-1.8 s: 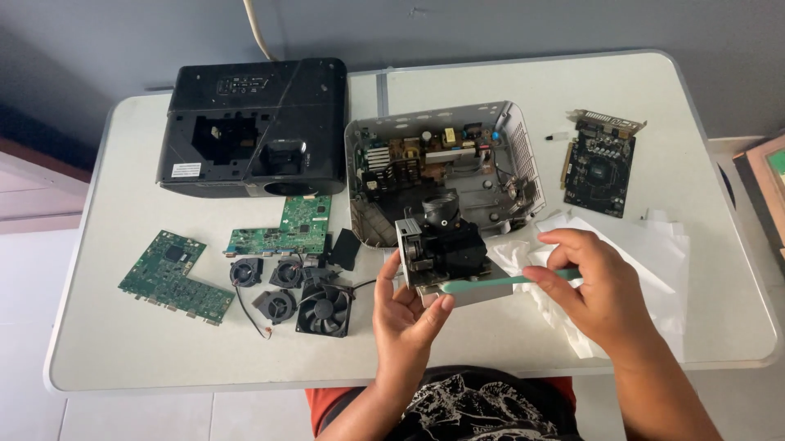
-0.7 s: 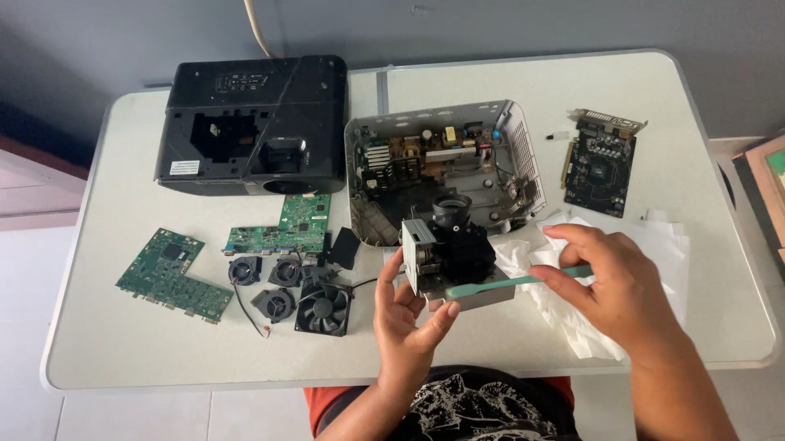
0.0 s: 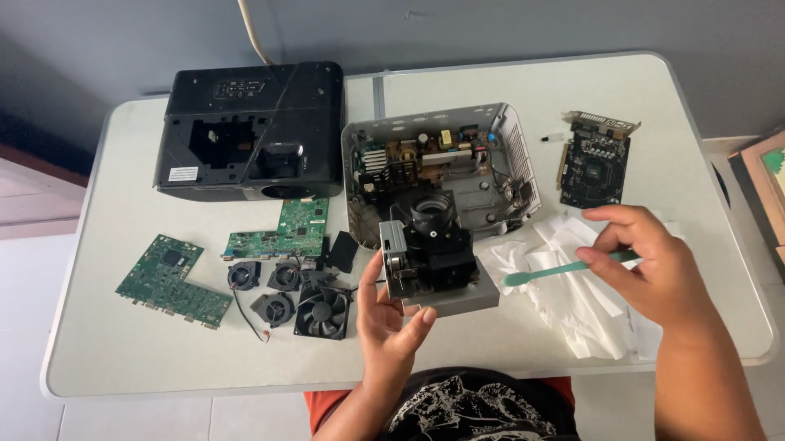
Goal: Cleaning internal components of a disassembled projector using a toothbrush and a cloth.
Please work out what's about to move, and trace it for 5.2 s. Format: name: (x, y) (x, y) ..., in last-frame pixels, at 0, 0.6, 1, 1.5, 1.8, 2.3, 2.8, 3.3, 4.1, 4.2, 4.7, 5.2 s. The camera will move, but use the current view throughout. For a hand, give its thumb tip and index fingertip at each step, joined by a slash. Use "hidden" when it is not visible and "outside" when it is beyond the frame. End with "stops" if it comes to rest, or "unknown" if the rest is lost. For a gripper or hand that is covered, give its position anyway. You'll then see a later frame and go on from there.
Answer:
green toothbrush: (569, 267) (572, 251) (551, 265) (584, 236) (537, 262) (536, 260) (520, 281) (498, 278) (573, 237) (564, 252) (568, 235) (571, 236)
black projector lens assembly with metal heatsink: (435, 257) (445, 262) (447, 265) (453, 266) (455, 264) (454, 262) (451, 260) (456, 259) (459, 270) (457, 270) stops
left hand: (432, 310)/(383, 255) (433, 309)/(393, 258) (433, 313)/(395, 257) (447, 315)/(407, 255) (450, 313)/(408, 255) (449, 308)/(406, 256) (452, 306)/(404, 255) (453, 305)/(407, 253) (450, 317)/(412, 263) (450, 319)/(412, 262) (440, 320)/(410, 259) (443, 316)/(411, 261)
right hand: (584, 254)/(590, 218) (586, 239)/(587, 206) (564, 253)/(567, 215) (606, 223)/(614, 199) (561, 246)/(571, 212) (560, 249)/(565, 214) (540, 269)/(547, 234) (518, 268)/(523, 232) (605, 224)/(621, 194) (590, 236)/(607, 200) (593, 219)/(605, 183) (595, 220)/(599, 187)

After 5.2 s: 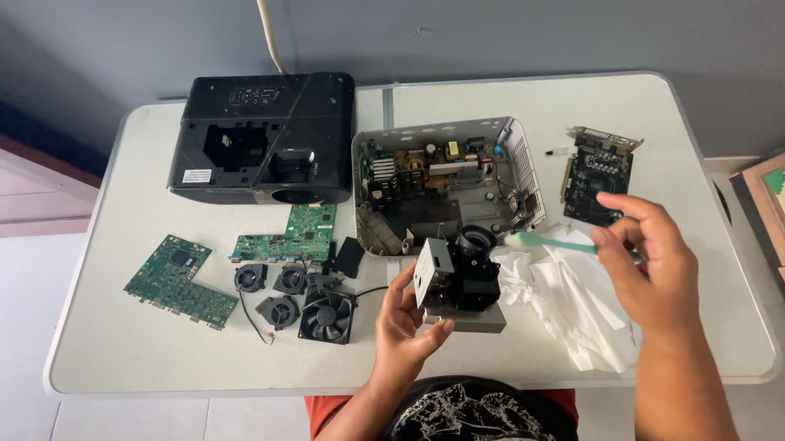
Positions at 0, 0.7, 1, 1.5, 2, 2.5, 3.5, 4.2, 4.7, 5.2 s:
green toothbrush: (577, 247) (552, 266) (534, 246) (521, 271) (529, 298) (571, 274) (574, 266) (551, 296) (601, 276) (603, 266)
black projector lens assembly with metal heatsink: (460, 279) (458, 266) (454, 263) (452, 264) (455, 268) (459, 268) (472, 279) (474, 277) (474, 278) (438, 295)
left hand: (450, 323)/(419, 268) (455, 314)/(423, 261) (451, 298)/(429, 253) (446, 298)/(427, 263) (446, 303)/(428, 270) (448, 303)/(430, 269) (458, 316)/(441, 284) (458, 314)/(453, 292) (463, 318)/(440, 283) (405, 292)/(423, 293)
right hand: (600, 232)/(605, 200) (580, 254)/(598, 215) (557, 238)/(572, 203) (543, 266)/(555, 230) (548, 289)/(546, 256) (588, 261)/(571, 247) (598, 263)/(603, 248) (570, 287)/(575, 271) (626, 286)/(588, 266) (609, 293)/(590, 273)

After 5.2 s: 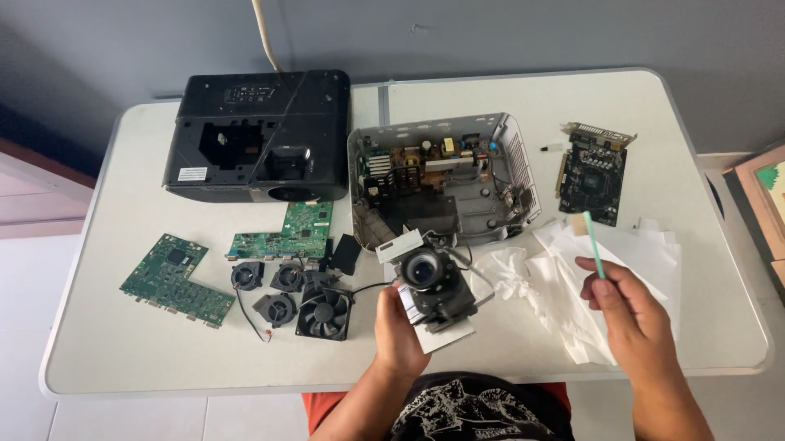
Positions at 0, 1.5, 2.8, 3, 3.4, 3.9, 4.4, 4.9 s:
green toothbrush: (596, 257) (554, 261) (498, 319) (529, 311) (533, 279) (495, 232) (485, 230) (493, 221)
black projector lens assembly with metal heatsink: (434, 289) (429, 270) (444, 303) (443, 304) (443, 304) (440, 291) (439, 286) (446, 264)
left hand: (401, 287)/(419, 287) (399, 277)/(415, 279) (416, 306)/(414, 299) (418, 305)/(415, 299) (420, 308)/(413, 299) (420, 306)/(410, 295) (418, 304)/(405, 289) (391, 272)/(387, 250)
right hand: (602, 284)/(584, 265) (570, 283)/(558, 264) (485, 342)/(472, 327) (538, 322)/(515, 319) (546, 303)/(538, 289) (507, 252)/(505, 237) (494, 249)/(491, 234) (499, 237)/(498, 222)

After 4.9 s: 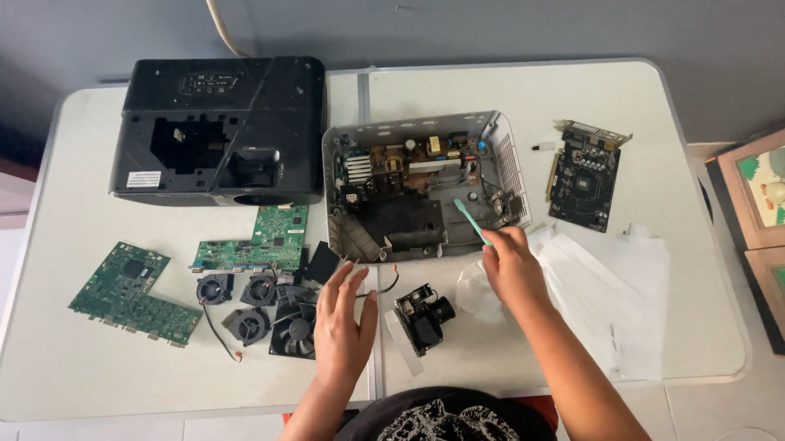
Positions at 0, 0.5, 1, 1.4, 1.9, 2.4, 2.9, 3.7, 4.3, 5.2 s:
green toothbrush: (480, 232) (463, 221) (463, 222) (453, 224) (455, 224) (475, 222) (476, 223) (456, 223) (462, 210) (474, 201)
left hand: (370, 296)/(365, 272) (368, 346)/(365, 318) (432, 306)/(412, 264) (429, 313)/(411, 276) (432, 314)/(413, 290) stops
right hand: (486, 250)/(485, 232) (471, 249)/(469, 225) (471, 246)/(469, 226) (464, 250)/(458, 230) (465, 251)/(458, 229) (481, 249)/(479, 232) (485, 250)/(481, 230) (468, 247)/(460, 231) (471, 230)/(465, 214) (487, 220)/(478, 204)

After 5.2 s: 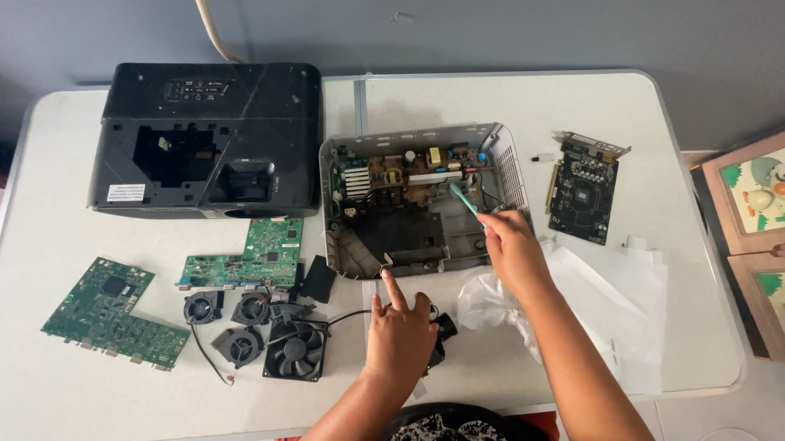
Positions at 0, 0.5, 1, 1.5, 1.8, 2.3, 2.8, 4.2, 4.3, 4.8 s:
green toothbrush: (476, 213) (466, 223) (535, 210) (522, 218) (519, 230) (478, 214) (490, 196) (491, 176) (490, 175) (482, 175)
right hand: (490, 233)/(480, 216) (480, 243)/(470, 226) (558, 245)/(551, 224) (547, 250)/(548, 238) (554, 248)/(545, 235) (489, 231)/(480, 215) (502, 190)/(492, 197) (499, 162)/(489, 187) (498, 159)/(490, 189) (492, 155)/(484, 164)

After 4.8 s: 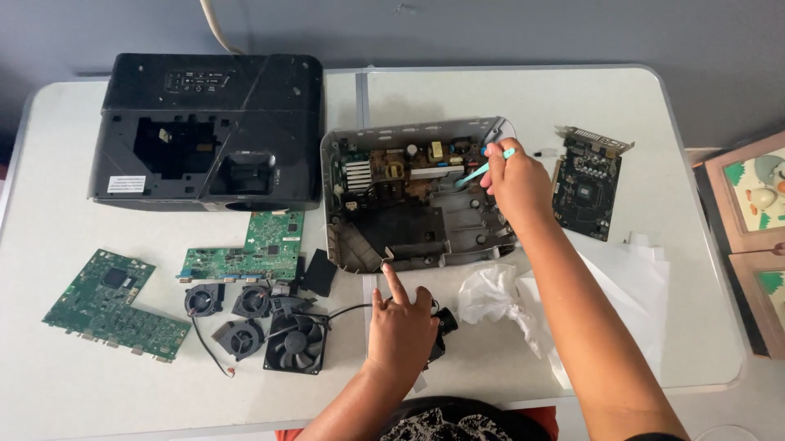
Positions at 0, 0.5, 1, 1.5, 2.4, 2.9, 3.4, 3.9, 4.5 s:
green toothbrush: (485, 169) (496, 163) (494, 167) (497, 168) (490, 173) (502, 170) (479, 181) (438, 166) (452, 183)
right hand: (494, 148)/(487, 158) (510, 145)/(501, 156) (511, 145)/(500, 156) (514, 145)/(504, 156) (506, 153)/(497, 166) (523, 155)/(511, 167) (488, 170)/(480, 182) (434, 168)/(437, 172) (452, 167)/(450, 177)

